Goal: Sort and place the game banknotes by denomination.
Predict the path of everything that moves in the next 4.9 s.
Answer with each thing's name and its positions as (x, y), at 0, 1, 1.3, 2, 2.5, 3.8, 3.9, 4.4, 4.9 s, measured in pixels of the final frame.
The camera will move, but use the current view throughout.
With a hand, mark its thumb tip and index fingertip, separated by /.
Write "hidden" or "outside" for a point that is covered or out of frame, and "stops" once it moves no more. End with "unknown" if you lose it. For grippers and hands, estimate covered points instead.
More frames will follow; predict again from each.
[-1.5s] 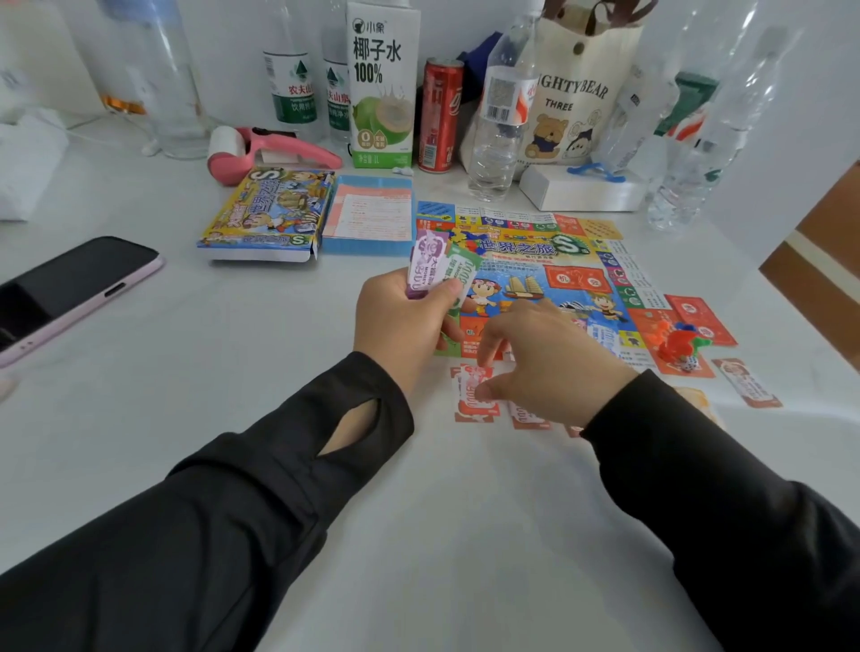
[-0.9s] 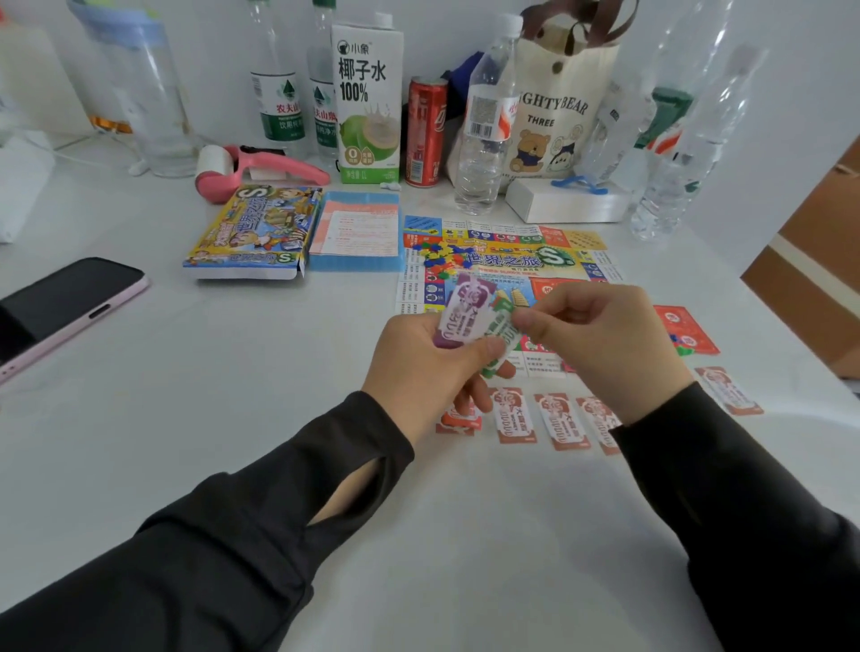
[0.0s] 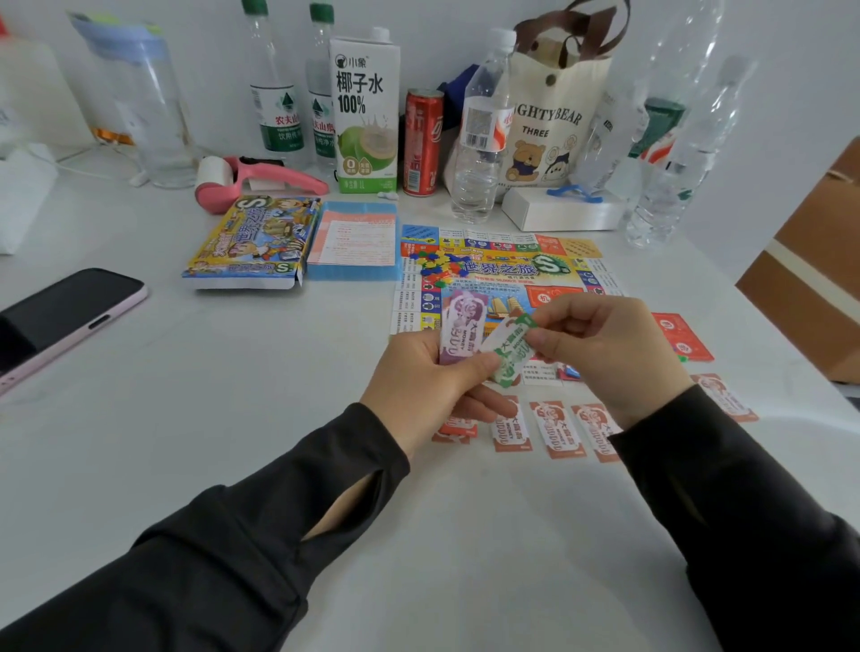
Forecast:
bunch of mixed game banknotes: (464, 325) (466, 342) (483, 359) (503, 352) (512, 358) (511, 376) (501, 362) (486, 328) (479, 325)
purple game banknote: hidden hidden hidden hidden (573, 282) (537, 324) (527, 330) (519, 349) (541, 319)
left hand: (501, 354)/(507, 351) (496, 357)/(501, 365) (499, 336)/(519, 364) (511, 386)/(523, 378) (511, 385)/(521, 393) (494, 374)/(499, 398) (484, 354)/(489, 377) (481, 341)/(490, 359) (474, 333)/(483, 350)
right hand: (518, 335)/(525, 330) (539, 341)/(549, 345) (523, 344)/(528, 344) (524, 318)/(522, 319) (606, 266)/(601, 274) (549, 294)/(556, 310) (545, 298)/(548, 312) (527, 331)/(519, 316) (554, 309)/(565, 325)

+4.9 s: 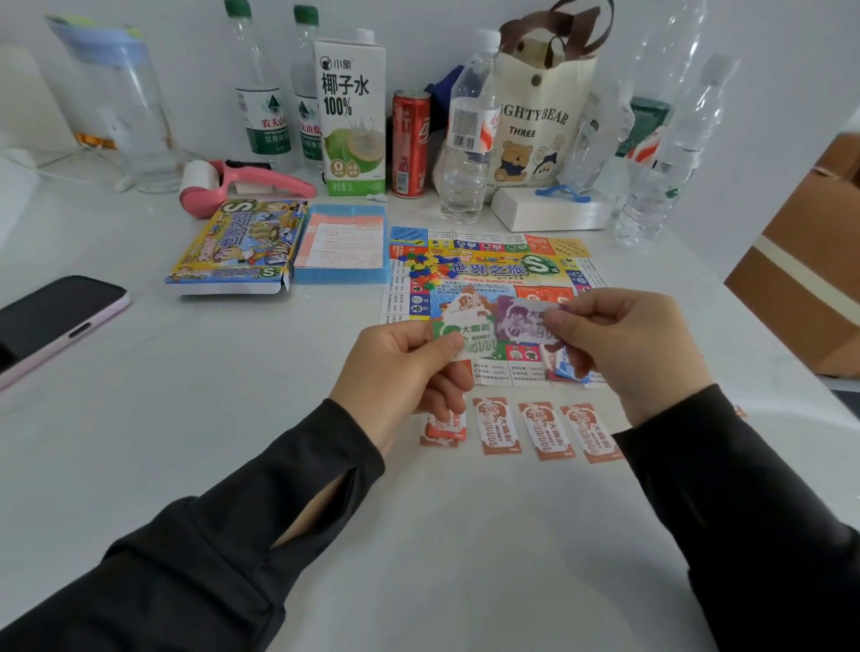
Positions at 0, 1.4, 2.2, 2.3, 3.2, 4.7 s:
bunch of mixed game banknotes: (465, 327) (398, 288) (467, 324) (455, 314) (470, 334) (465, 330)
purple game banknote: (527, 320) (441, 438) stops
left hand: (460, 335)/(470, 352) (387, 297)/(399, 311) (455, 330)/(467, 344) (447, 322)/(459, 335) (462, 346)/(471, 346) (442, 326)/(458, 326)
right hand: (540, 310)/(552, 325) (425, 411)/(439, 391) (503, 326)/(510, 344) (513, 313)/(523, 332) (478, 338)/(502, 350) (502, 340)/(493, 346)

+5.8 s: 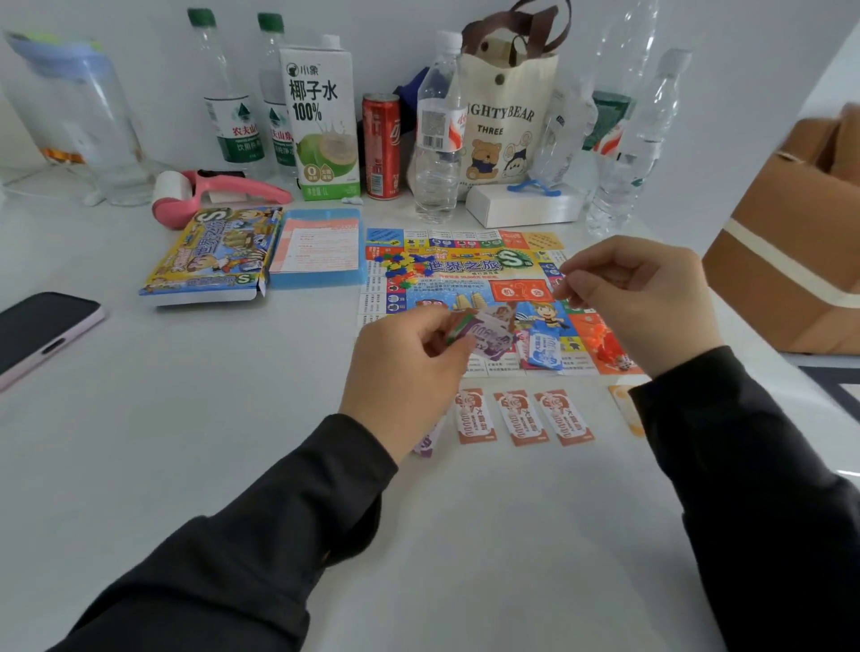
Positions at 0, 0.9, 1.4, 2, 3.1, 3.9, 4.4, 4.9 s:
bunch of mixed game banknotes: (484, 331) (545, 358) (545, 357) (546, 357) (516, 318) (536, 373) (571, 401) (555, 353)
yellow game banknote: (626, 407) (651, 419) (646, 419) (633, 413) (549, 323) (541, 372) (574, 400) (561, 350)
left hand: (471, 331)/(473, 337) (535, 356)/(525, 370) (534, 351)/(539, 364) (535, 354)/(540, 369) (520, 331)/(530, 328) (548, 340)/(566, 401) (570, 396)/(586, 423) (548, 366)/(551, 375)
right hand: (570, 275)/(559, 271) (622, 405)/(596, 372) (613, 406)/(604, 389) (615, 406)/(607, 371) (539, 322)/(566, 335) (540, 379)/(560, 370) (571, 421)/(573, 396) (552, 358)/(563, 351)

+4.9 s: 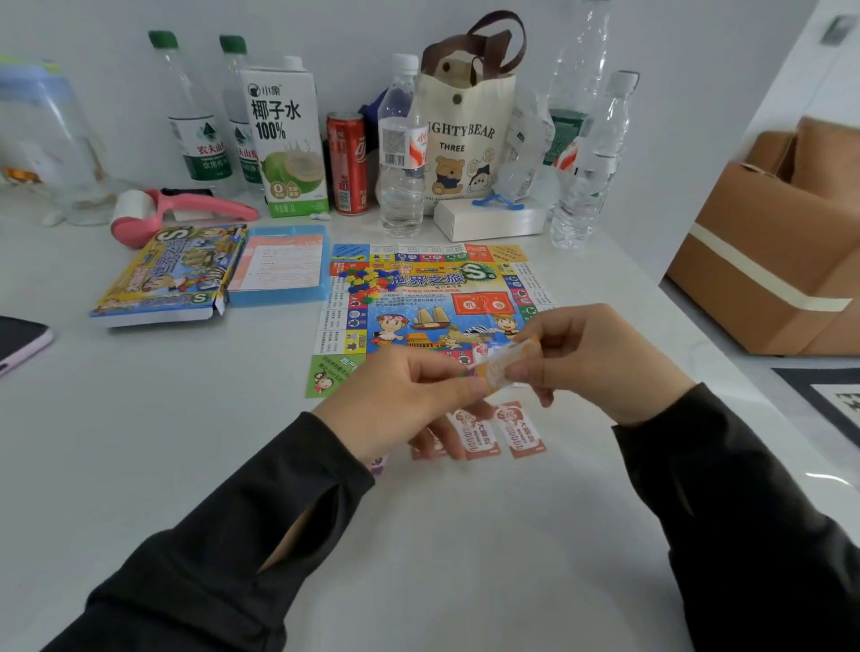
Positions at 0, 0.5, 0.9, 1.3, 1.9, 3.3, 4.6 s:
bunch of mixed game banknotes: (500, 367) (421, 345) (412, 340) (416, 341) (431, 341) (427, 363) (438, 349)
yellow game banknote: (508, 363) (459, 371) (458, 368) (465, 350) (436, 334) (429, 363) hidden
blue and pink game banknotes: (496, 366) (496, 366) (496, 366) (496, 366) (496, 366) (492, 361) (460, 328)
brown game banknote: (476, 433) (476, 433) (475, 433) (462, 422) stops
left hand: (491, 380)/(495, 389) (403, 332)/(408, 347) (393, 325)/(399, 345) (394, 323)/(399, 341) (421, 339)/(430, 348) (409, 333)/(408, 322) (440, 325)/(458, 349)
right hand: (500, 371)/(508, 364) (487, 327)/(483, 329) (439, 395)/(442, 348) (452, 340)/(450, 347) (438, 317)/(454, 318) (486, 364)/(477, 332) (458, 342)/(456, 305)

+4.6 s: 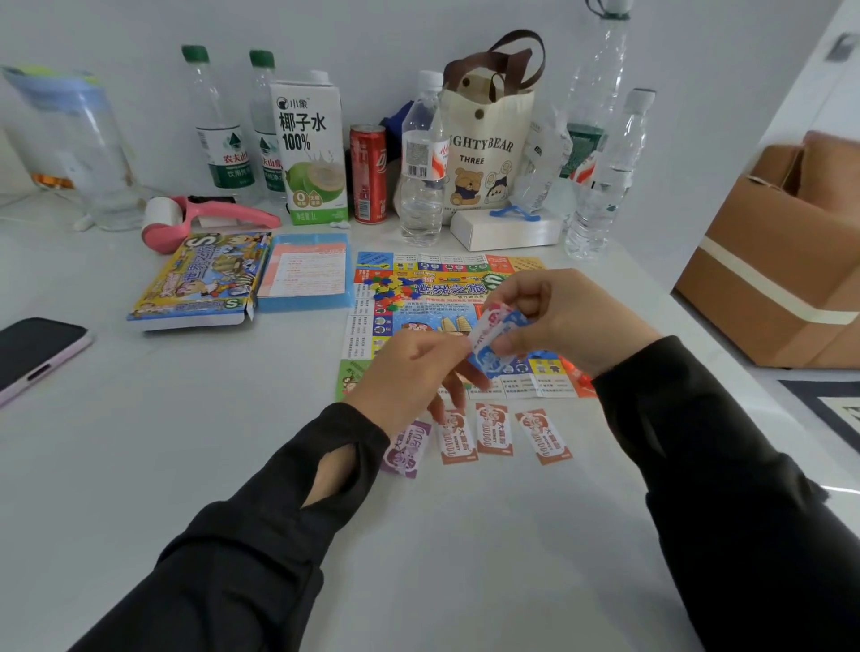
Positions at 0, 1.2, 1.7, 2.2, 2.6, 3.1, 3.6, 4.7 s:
bunch of mixed game banknotes: (469, 356) (471, 352) (478, 373) (483, 368) (486, 360) (485, 353) (478, 363) (470, 359)
blue and pink game banknotes: (496, 337) (474, 354) (478, 374) (483, 368) (486, 361) (485, 354) (478, 363) (470, 359)
left hand: (471, 334)/(489, 357) (463, 335)/(466, 351) (478, 348)/(478, 353) (477, 345)/(476, 348) (473, 348)/(487, 352) (468, 346)/(493, 343) (465, 338)/(472, 348) (461, 337)/(464, 342)
right hand: (487, 350)/(487, 314) (482, 354)/(483, 354) (486, 361)/(485, 374) (498, 350)/(484, 367) (484, 335)/(486, 357) (489, 325)/(487, 343) (495, 332)/(498, 327) (479, 348)/(486, 364)

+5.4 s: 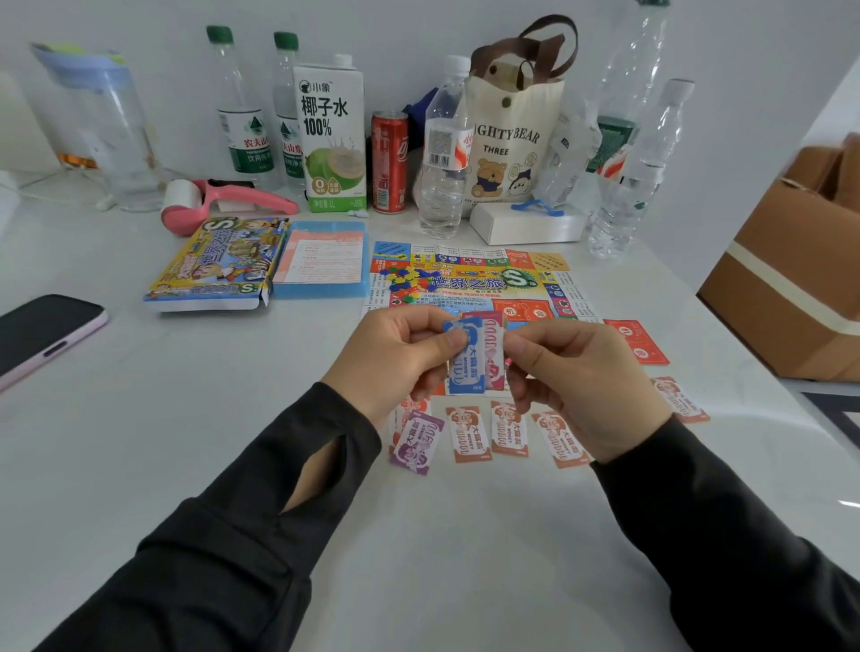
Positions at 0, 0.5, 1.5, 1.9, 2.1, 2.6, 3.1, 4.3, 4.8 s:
left hand: (465, 328)/(470, 343) (462, 336)/(476, 345) (476, 347)/(498, 343) (478, 352)/(506, 349) (478, 352)/(509, 344) (475, 351)/(508, 339) (478, 349)/(511, 340) (475, 353)/(512, 341) (500, 342)/(508, 335)
right hand: (505, 340)/(489, 358) (504, 339)/(490, 351) (521, 350)/(489, 360) (518, 351)/(493, 364) (518, 351)/(490, 362) (509, 349)/(484, 359) (509, 356)/(477, 362) (505, 358)/(486, 369) (499, 340)/(489, 355)

